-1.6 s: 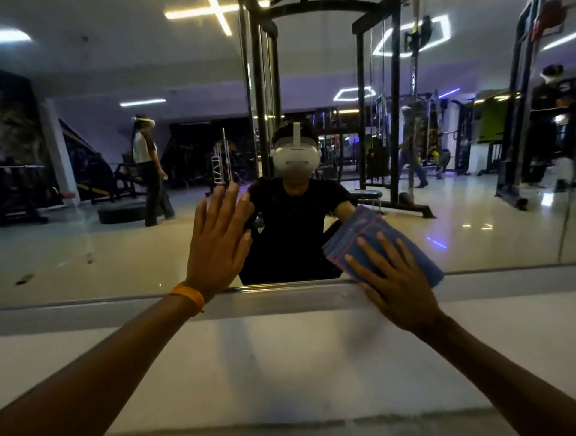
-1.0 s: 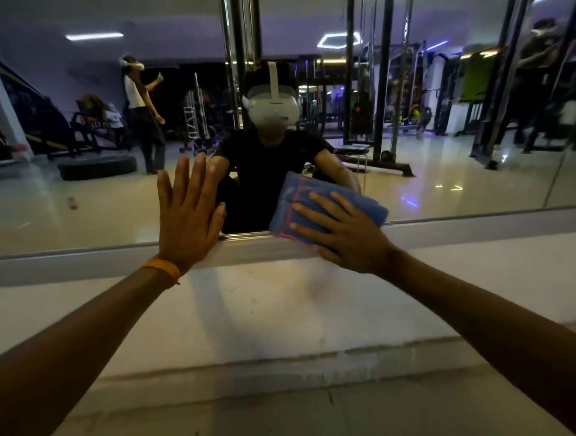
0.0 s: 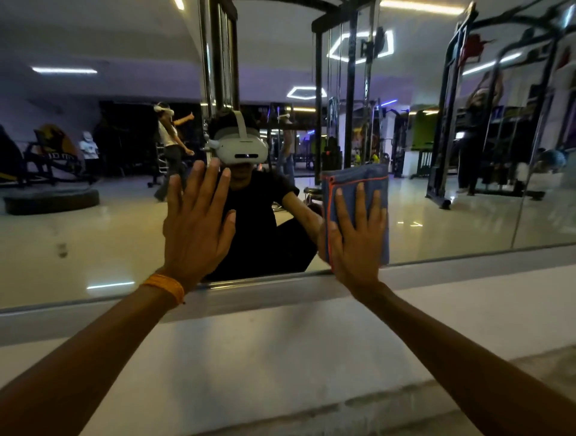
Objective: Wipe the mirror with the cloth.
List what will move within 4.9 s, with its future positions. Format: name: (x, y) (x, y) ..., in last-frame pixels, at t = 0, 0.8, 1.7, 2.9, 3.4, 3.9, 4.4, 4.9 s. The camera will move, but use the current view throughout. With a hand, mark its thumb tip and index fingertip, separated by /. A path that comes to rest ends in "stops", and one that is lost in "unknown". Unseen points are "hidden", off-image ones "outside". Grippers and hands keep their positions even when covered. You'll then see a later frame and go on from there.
folded blue cloth with red trim: (356, 216) (376, 107) outside (364, 175) (395, 230) (384, 247) (377, 242) (379, 252)
left hand: (231, 208)/(220, 168) (214, 139)/(200, 93) outside (292, 150)/(281, 108) (313, 208)/(307, 171) (298, 233)/(295, 198) (294, 243)/(290, 207) (284, 250)/(283, 215)
right hand: (333, 217)/(346, 187) (350, 102)/(369, 69) outside (346, 199)/(339, 169) (381, 254)/(372, 226) (378, 273)/(361, 249) (369, 269)/(356, 241) (374, 280)/(358, 253)

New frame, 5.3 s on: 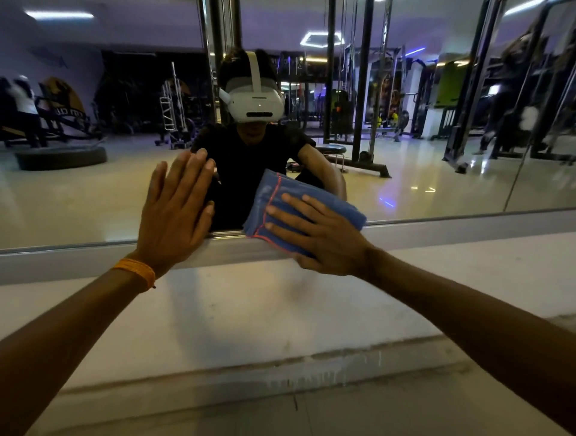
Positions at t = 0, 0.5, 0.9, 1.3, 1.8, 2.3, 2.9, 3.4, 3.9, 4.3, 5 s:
folded blue cloth with red trim: (301, 214) (277, 216) (353, 210) (376, 212) (408, 209) (407, 204) (445, 175) (411, 203) (393, 210) (381, 197) (378, 181)
left hand: (211, 201)/(206, 160) (178, 208)/(170, 167) (179, 199)/(171, 159) (233, 193)/(225, 151) (280, 189)/(279, 147) (313, 183)/(309, 142) (309, 181)/(306, 142) (253, 188)/(245, 148) (239, 203)/(232, 165) (231, 189)/(216, 145) (276, 139)/(268, 89)
right hand: (291, 248)/(273, 217) (262, 252)/(244, 218) (342, 240)/(327, 207) (370, 240)/(352, 210) (397, 236)/(384, 204) (388, 230)/(383, 194) (421, 190)/(426, 155) (391, 232)/(378, 203) (375, 241)/(360, 210) (362, 226)/(352, 193) (361, 212)/(346, 184)

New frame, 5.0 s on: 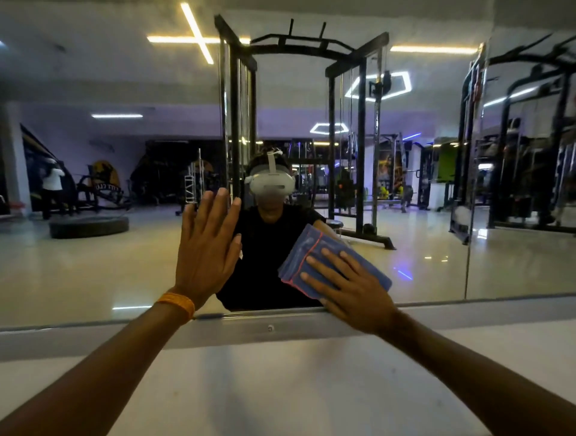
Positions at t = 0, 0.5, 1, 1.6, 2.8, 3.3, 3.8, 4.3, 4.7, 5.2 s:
folded blue cloth with red trim: (332, 268) (359, 279) (398, 265) (397, 181) (324, 165) (350, 212) (399, 262) (408, 292) (400, 280) (391, 288)
left hand: (238, 233)/(231, 197) (266, 236)/(262, 201) (272, 253)/(268, 218) (265, 195)/(258, 156) (248, 145)/(235, 105) (274, 190)/(259, 153) (302, 228)/(286, 194) (315, 262)/(307, 228) (281, 278)/(274, 242) (264, 286)/(255, 252)
right hand: (318, 297)/(304, 270) (349, 305)/(333, 280) (384, 275)/(377, 247) (374, 180)/(388, 148) (304, 188)/(296, 153) (331, 233)/(324, 200) (378, 285)/(374, 253) (393, 318)/(380, 289) (381, 304)/(369, 274) (377, 314)/(361, 286)

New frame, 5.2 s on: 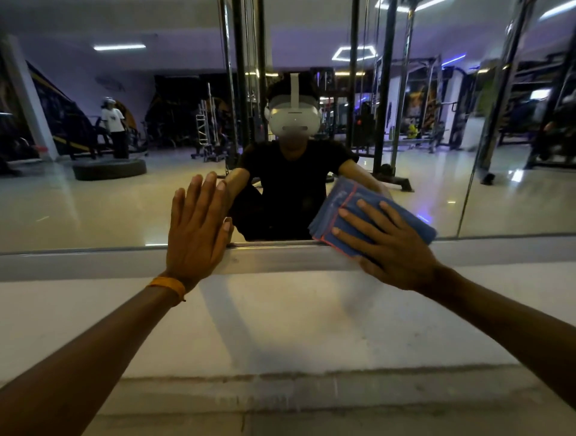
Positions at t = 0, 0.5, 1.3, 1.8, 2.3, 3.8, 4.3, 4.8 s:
folded blue cloth with red trim: (370, 223) (424, 217) (400, 220) (407, 216) (434, 223) (379, 177) (384, 179) (375, 154)
left hand: (228, 218)/(217, 181) (238, 208)/(226, 170) (303, 187)/(292, 146) (313, 188)/(307, 147) (312, 195)/(307, 152) (300, 143)/(296, 96) (301, 146)/(297, 98) (292, 116)/(284, 66)
right hand: (352, 249)/(337, 220) (412, 246)/(400, 213) (385, 250)/(372, 218) (387, 241)/(376, 209) (410, 250)/(398, 216) (347, 196)/(352, 162) (354, 198)/(358, 164) (348, 175)/(348, 140)

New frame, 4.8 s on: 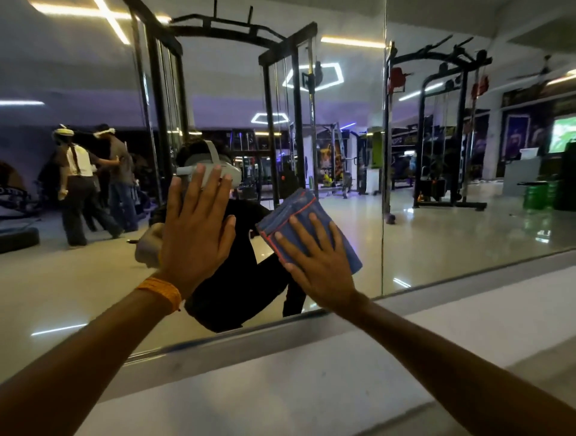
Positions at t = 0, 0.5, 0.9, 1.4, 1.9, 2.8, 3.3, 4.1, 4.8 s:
folded blue cloth with red trim: (308, 238) (321, 176) (313, 163) (343, 200) (368, 269) (313, 245) (296, 259) (427, 188) (420, 262)
left hand: (231, 213)/(220, 172) (238, 168)/(225, 124) (246, 155)/(228, 110) (263, 198)/(246, 158) (277, 251)/(259, 215) (218, 274)/(199, 236) (211, 277)/(199, 238) (302, 244)/(289, 209) (360, 251)/(358, 219)
right hand: (287, 258)/(283, 227) (304, 202)/(293, 171) (292, 187)/(282, 153) (323, 220)/(315, 190) (351, 292)/(340, 266) (297, 270)/(280, 244) (282, 286)/(263, 265) (408, 196)/(412, 167) (409, 284)/(397, 261)

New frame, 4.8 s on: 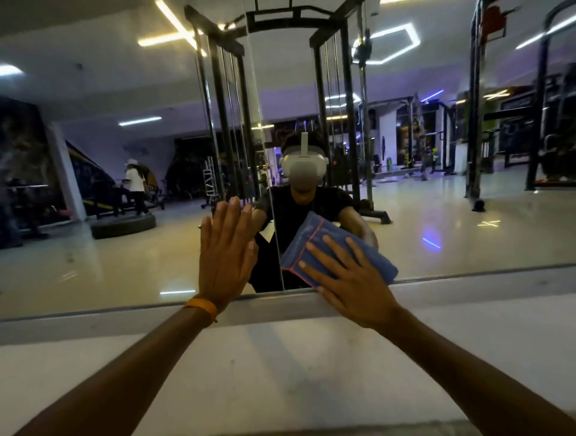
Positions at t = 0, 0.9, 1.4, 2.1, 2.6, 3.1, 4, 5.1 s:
folded blue cloth with red trim: (337, 257) (403, 268) (414, 267) (342, 268) (398, 243) (379, 237) (322, 209) (264, 234)
left hand: (252, 242)/(244, 206) (249, 261)/(238, 228) (265, 259)/(255, 225) (266, 262)/(255, 226) (304, 236)/(293, 201) (313, 239)/(300, 206) (246, 195)/(233, 158) (184, 216)/(180, 183)
right hand: (318, 282)/(304, 255) (384, 288)/(380, 255) (390, 288)/(390, 254) (323, 296)/(312, 264) (371, 240)/(390, 212) (358, 247)/(363, 216) (300, 220)/(303, 188) (254, 249)/(247, 218)

